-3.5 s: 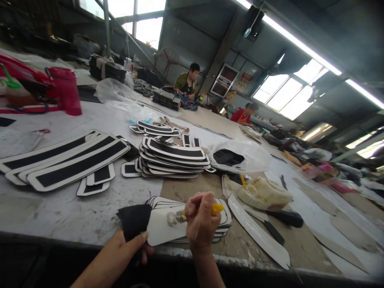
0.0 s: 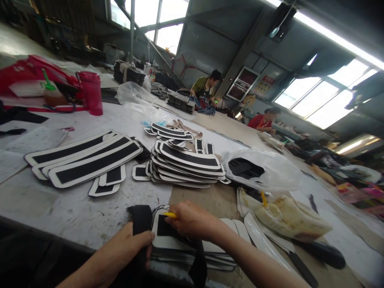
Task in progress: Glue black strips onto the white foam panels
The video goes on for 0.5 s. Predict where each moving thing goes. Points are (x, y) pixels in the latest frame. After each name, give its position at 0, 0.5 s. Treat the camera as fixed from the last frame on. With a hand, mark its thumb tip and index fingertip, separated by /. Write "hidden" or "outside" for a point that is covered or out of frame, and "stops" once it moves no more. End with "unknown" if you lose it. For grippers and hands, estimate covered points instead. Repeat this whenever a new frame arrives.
left hand: (156, 233)/(151, 256) (163, 222)/(164, 227)

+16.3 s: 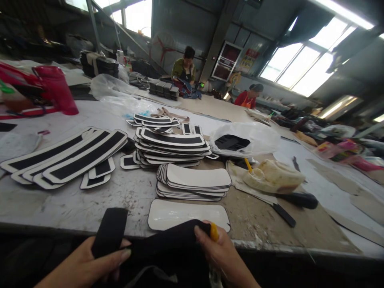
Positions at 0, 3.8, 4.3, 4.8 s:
yellow-handled glue brush: (214, 233) (225, 219) (238, 213) (240, 214)
black strip: (168, 240) (181, 219) (186, 218) (188, 215)
white foam panel: (189, 216) (182, 221) (185, 220) (188, 215)
right hand: (196, 228)/(197, 235) (224, 215)/(223, 221) (230, 207)/(233, 218) (224, 209)/(224, 219)

